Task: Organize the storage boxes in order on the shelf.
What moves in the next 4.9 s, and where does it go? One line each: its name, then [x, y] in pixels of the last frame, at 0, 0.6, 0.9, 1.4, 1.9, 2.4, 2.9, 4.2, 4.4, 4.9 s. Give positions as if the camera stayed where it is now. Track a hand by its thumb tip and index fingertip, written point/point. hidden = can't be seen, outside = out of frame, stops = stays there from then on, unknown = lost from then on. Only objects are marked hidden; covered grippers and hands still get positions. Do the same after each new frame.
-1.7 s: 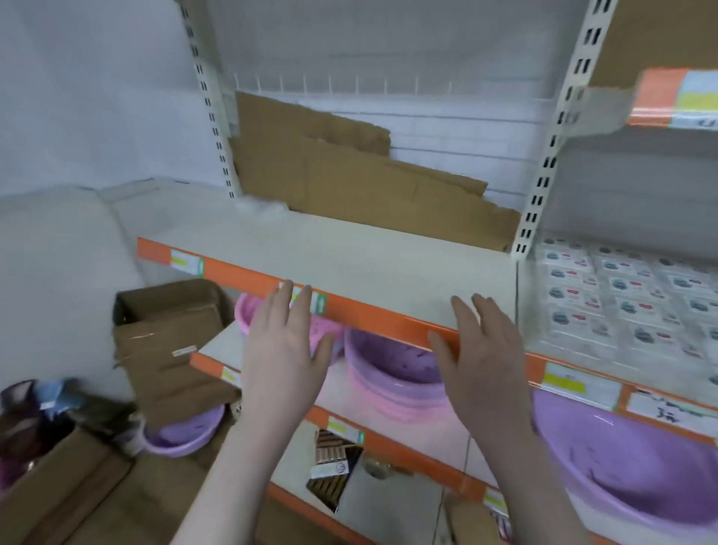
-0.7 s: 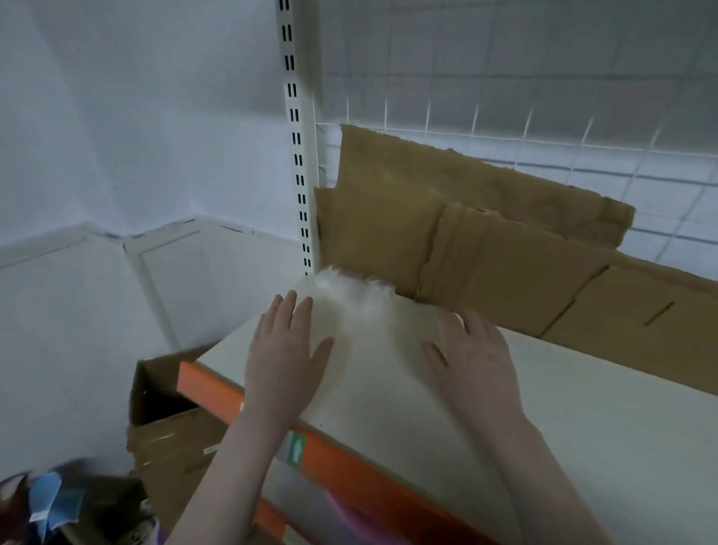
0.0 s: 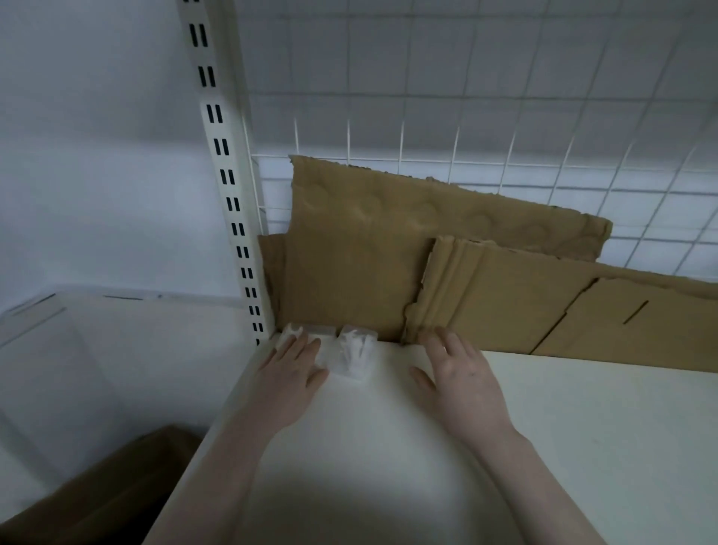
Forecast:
clear plastic box with label: [303, 340] [289, 375] [283, 383] [288, 399] [302, 401] [305, 418] [409, 459] outside outside outside
clear plastic box with label: [356, 351] [356, 351] [348, 352] [386, 384] [379, 379] [411, 420] [606, 515] outside outside outside
left hand: [327, 360]/[320, 327] [310, 406]/[309, 357] [305, 424]/[304, 367] [304, 450]/[315, 377] [309, 423]/[318, 362] [311, 435]/[325, 378] [428, 490]/[453, 414] outside outside outside
right hand: [417, 384]/[426, 350] [372, 349]/[374, 328] [353, 357]/[352, 334] [404, 400]/[387, 373] [351, 375]/[402, 361] [402, 436]/[410, 382] outside/[591, 463] unknown

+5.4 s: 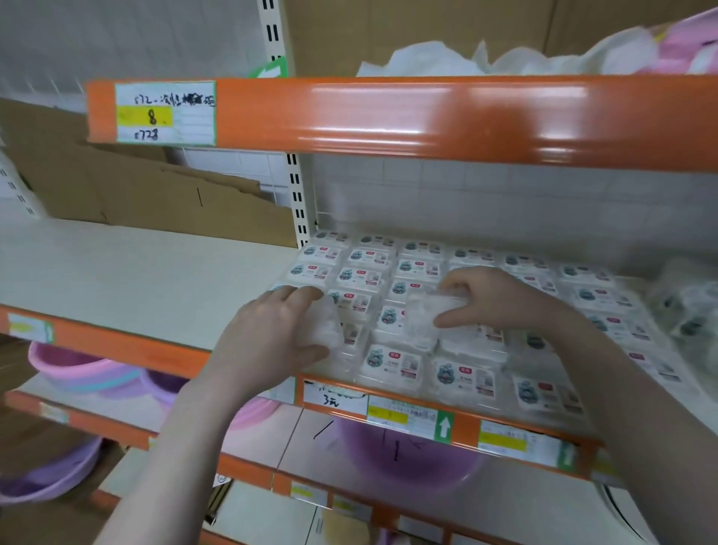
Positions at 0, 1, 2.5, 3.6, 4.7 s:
clear plastic box with label: [321, 323] [304, 317] [306, 317] [489, 325] [476, 291]
clear plastic box with label: [433, 315] [411, 306] [350, 348] [420, 353] [420, 353]
left hand: [331, 342]/[325, 282] [317, 336]/[313, 279] [315, 335]/[328, 278] [493, 340]/[510, 290] [477, 296]/[467, 280]
right hand: [430, 318]/[431, 287] [419, 320]/[409, 281] [413, 363]/[426, 338] [570, 349]/[580, 342] [569, 351]/[578, 343]

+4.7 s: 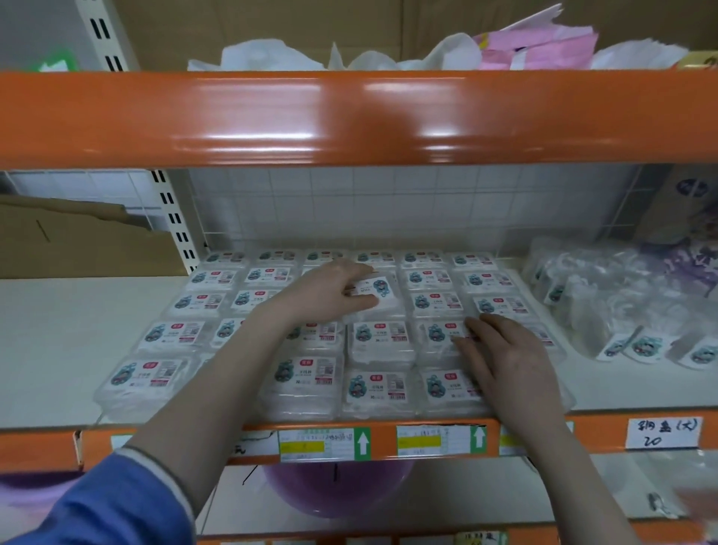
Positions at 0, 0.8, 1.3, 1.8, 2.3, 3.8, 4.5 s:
clear plastic box with label: [376, 294] [369, 320] [378, 333] [390, 382] [392, 378] [397, 372] [397, 372]
left hand: [378, 299]/[368, 284] [372, 336]/[377, 292] [385, 346]/[385, 304] [415, 415]/[393, 351] [400, 404]/[379, 369] [157, 417]/[172, 350] [155, 413]/[178, 344]
right hand: [464, 338]/[472, 327] [464, 338]/[472, 328] [465, 338]/[472, 331] [487, 358]/[496, 341] [489, 363]/[494, 344] [271, 422]/[251, 370] [267, 409]/[266, 348]

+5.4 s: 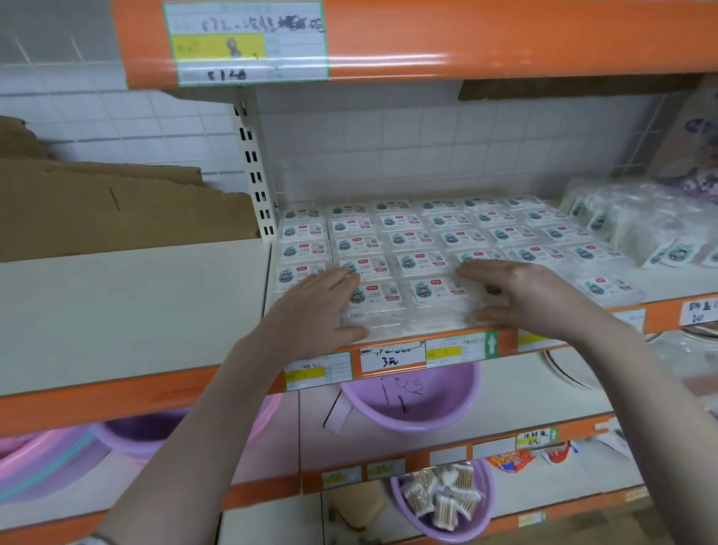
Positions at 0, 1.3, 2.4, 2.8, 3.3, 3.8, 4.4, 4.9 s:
left hand: [372, 326]/[364, 263] [503, 302]/[463, 253] [553, 303]/[486, 249] [545, 286]/[510, 242] [548, 269]/[506, 237] [524, 264]/[505, 239] [549, 254]/[488, 239] [512, 258]/[469, 240]
right hand: [475, 316]/[453, 271] [575, 302]/[558, 254] [597, 288]/[571, 240] [617, 293]/[589, 242] [596, 257]/[586, 219] [579, 250]/[569, 218] [566, 256]/[546, 214] [536, 263]/[514, 234]

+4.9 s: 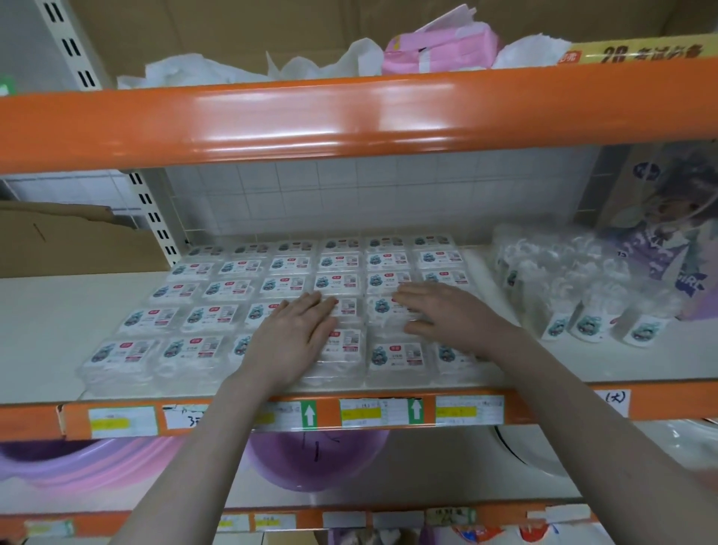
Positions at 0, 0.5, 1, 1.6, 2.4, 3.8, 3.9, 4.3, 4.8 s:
left hand: [333, 322]/[334, 292] [332, 321]/[333, 292] [336, 317]/[335, 289] [344, 324]/[334, 289] [338, 320]/[333, 289] [354, 321]/[341, 300] [356, 321]/[340, 304] [359, 330]/[345, 308] [354, 331]/[339, 320]
right hand: [399, 324]/[387, 288] [435, 295]/[444, 281] [431, 249]/[454, 250] [436, 247]/[448, 245] [429, 235]/[445, 238] [452, 295]/[469, 274] [448, 295]/[471, 274] [450, 312]/[473, 273] [448, 326]/[464, 289]

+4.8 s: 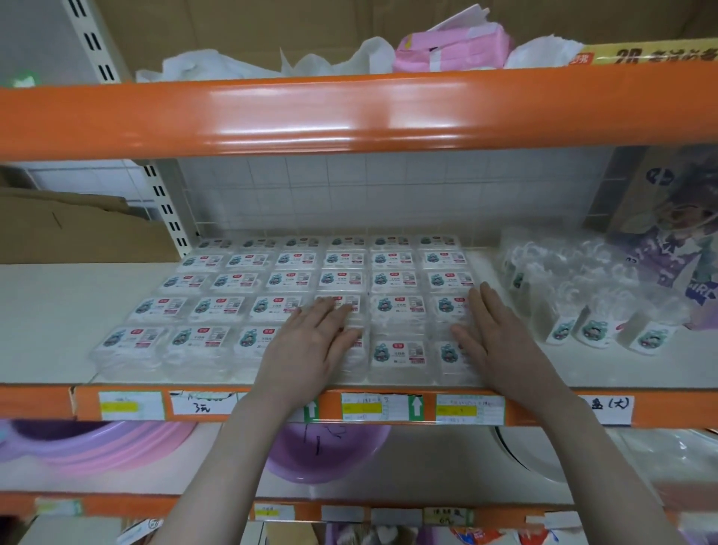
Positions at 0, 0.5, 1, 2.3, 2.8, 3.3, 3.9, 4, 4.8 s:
left hand: [357, 326]/[343, 315] [308, 325]/[294, 305] [286, 315]/[274, 289] [561, 342]/[521, 312] [576, 326]/[552, 294] [569, 311]/[547, 293] [575, 312]/[546, 288] [584, 309]/[548, 280] [566, 259]/[534, 242]
right hand: [450, 325]/[468, 290] [387, 330]/[399, 289] [370, 326]/[393, 287] [700, 341]/[704, 307] [662, 325]/[657, 298] [658, 319]/[657, 297] [638, 302]/[629, 280] [640, 304]/[631, 270] [649, 269]/[618, 263]

